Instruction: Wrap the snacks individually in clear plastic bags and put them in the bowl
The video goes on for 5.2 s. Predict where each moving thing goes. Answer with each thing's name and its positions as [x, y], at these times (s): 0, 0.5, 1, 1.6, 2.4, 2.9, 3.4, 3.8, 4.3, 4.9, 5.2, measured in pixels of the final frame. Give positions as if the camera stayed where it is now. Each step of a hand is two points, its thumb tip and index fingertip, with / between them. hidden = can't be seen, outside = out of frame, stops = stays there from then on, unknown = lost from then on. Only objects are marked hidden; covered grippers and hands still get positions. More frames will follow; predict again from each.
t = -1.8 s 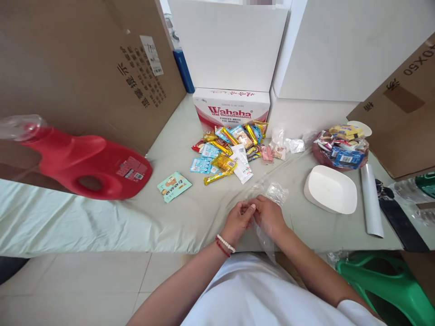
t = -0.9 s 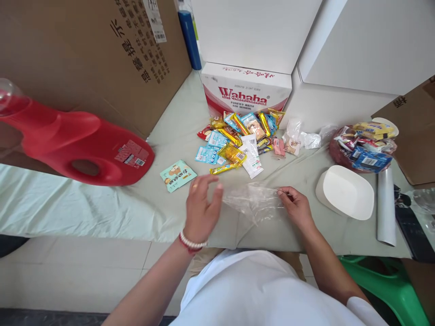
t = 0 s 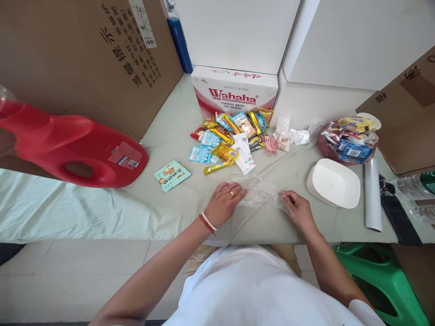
clear plastic wrap sheet: [260, 195] [260, 197] [257, 203] [261, 205] [264, 207] [262, 211] [264, 209] [262, 208] [257, 215] [251, 205] [248, 197]
small pink snack packets: [276, 144] [276, 144] [276, 144] [276, 144] [275, 146] [270, 150] [279, 164] [283, 165] [250, 206] [256, 203] [256, 203]
left hand: [235, 198]/[243, 188] [234, 196]/[231, 202] [234, 190]/[236, 192] [238, 218]/[237, 190] [240, 223]/[236, 192] [241, 224]/[234, 190] [240, 224]/[235, 191] [241, 227]/[234, 189] [237, 224]/[232, 188] [221, 231]/[227, 232] [220, 204]/[219, 210]
right hand: [283, 195]/[281, 199] [299, 195]/[294, 193] [258, 242]/[259, 247] [282, 179]/[279, 179] [278, 153]/[286, 153] [270, 155]/[277, 154] [275, 166]/[284, 161] [285, 172]/[289, 165] [260, 212]/[250, 200] [281, 233]/[277, 233] [279, 200]/[279, 204]

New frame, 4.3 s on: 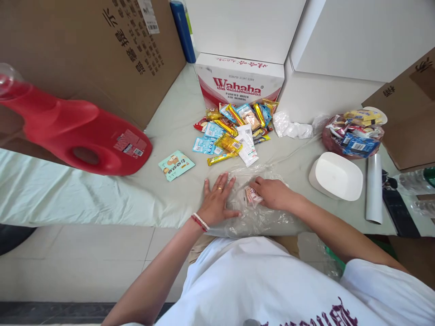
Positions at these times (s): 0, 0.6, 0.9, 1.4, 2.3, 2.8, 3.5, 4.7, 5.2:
clear plastic wrap sheet: [260, 205] [254, 195] [251, 187] [255, 186] [256, 188] [255, 187] [239, 189] [245, 192] [236, 192]
left hand: [240, 213]/[235, 179] [224, 219]/[230, 220] [223, 193]/[222, 199] [242, 202]/[247, 191] [249, 184]/[244, 180] [252, 199]/[258, 193] [247, 205]/[254, 201] [246, 184]/[242, 180] [226, 180]/[222, 180]
right hand: [263, 202]/[253, 190] [283, 222]/[279, 222] [282, 190]/[282, 194] [271, 182]/[270, 184] [262, 193]/[263, 193] [259, 169]/[262, 171] [256, 200]/[247, 198] [257, 200]/[243, 196] [255, 200]/[241, 195]

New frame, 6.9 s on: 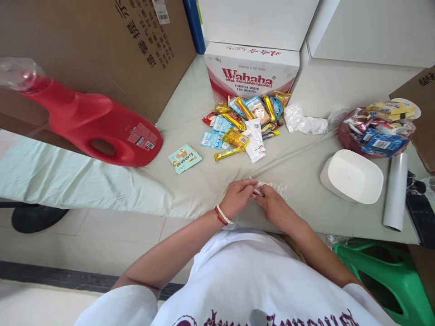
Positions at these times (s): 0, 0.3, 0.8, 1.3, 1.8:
clear plastic wrap sheet: [266, 190] [269, 192] [272, 196] [271, 194] [275, 194]
left hand: [252, 187]/[260, 185] [259, 190]/[264, 187] [259, 190]/[257, 176] [259, 190]/[257, 178] [259, 190]/[257, 181]
right hand: [257, 201]/[248, 199] [277, 207]/[262, 200] [284, 187]/[287, 176] [287, 209]/[275, 205] [299, 189]/[297, 176]

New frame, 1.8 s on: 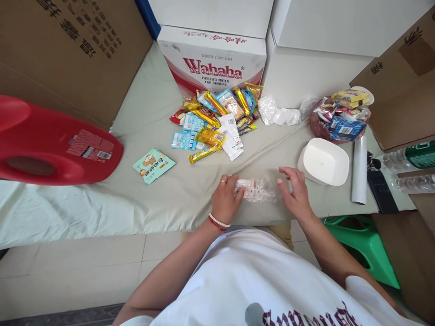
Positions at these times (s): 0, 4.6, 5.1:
clear plastic wrap sheet: [308, 106] [308, 106] [281, 117]
right hand: [278, 182]/[275, 169] [330, 133]/[324, 135] [286, 94]/[290, 103]

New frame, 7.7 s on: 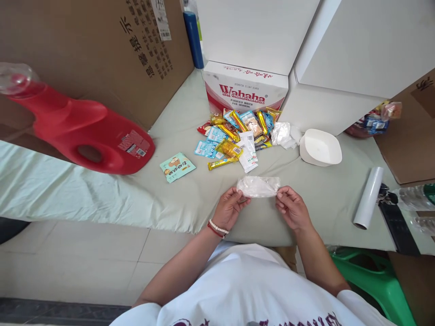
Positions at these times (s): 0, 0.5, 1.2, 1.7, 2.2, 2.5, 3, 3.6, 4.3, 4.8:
clear plastic wrap sheet: [258, 187] [264, 197] [247, 194] [248, 191] [243, 186] [244, 184] [253, 188] [253, 184] [260, 189] [264, 195]
left hand: [244, 191]/[240, 195] [255, 190]/[251, 190] [240, 176]/[238, 186] [236, 195]/[230, 193] [238, 194]/[230, 194] [236, 194]/[231, 194] [227, 169]/[223, 177] [229, 170]/[228, 176] [234, 182]/[231, 174] [226, 196]/[238, 179]
right hand: [279, 194]/[281, 196] [281, 199]/[281, 201] [248, 203]/[250, 191] [270, 180]/[269, 185] [253, 183]/[257, 182] [256, 180]/[256, 184] [288, 173]/[288, 179] [282, 166]/[283, 167] [282, 191]/[285, 182] [295, 199]/[297, 194]

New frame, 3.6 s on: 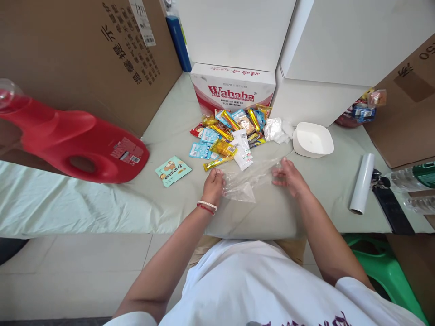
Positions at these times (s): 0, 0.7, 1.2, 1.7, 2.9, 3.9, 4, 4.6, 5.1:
clear plastic wrap sheet: [249, 181] [256, 185] [261, 190] [272, 195] [264, 193] [264, 197] [266, 195] [264, 198] [264, 190]
white snack sachets: [242, 149] [242, 149] [242, 149] [242, 149] [240, 148] [251, 163] [269, 177] [253, 184] [254, 184]
left hand: [225, 169]/[224, 175] [230, 180]/[226, 172] [225, 195]/[234, 177] [247, 195]/[249, 181] [251, 203]/[250, 186] [249, 198]/[244, 179] [248, 195]/[241, 176] [233, 189]/[238, 177] [234, 187]/[237, 174]
right hand: [276, 160]/[278, 162] [278, 184]/[280, 176] [292, 191]/[294, 186] [301, 181]/[298, 177] [243, 149]/[248, 145] [256, 168]/[253, 164] [271, 182]/[268, 178] [260, 191]/[252, 177] [259, 192]/[252, 178]

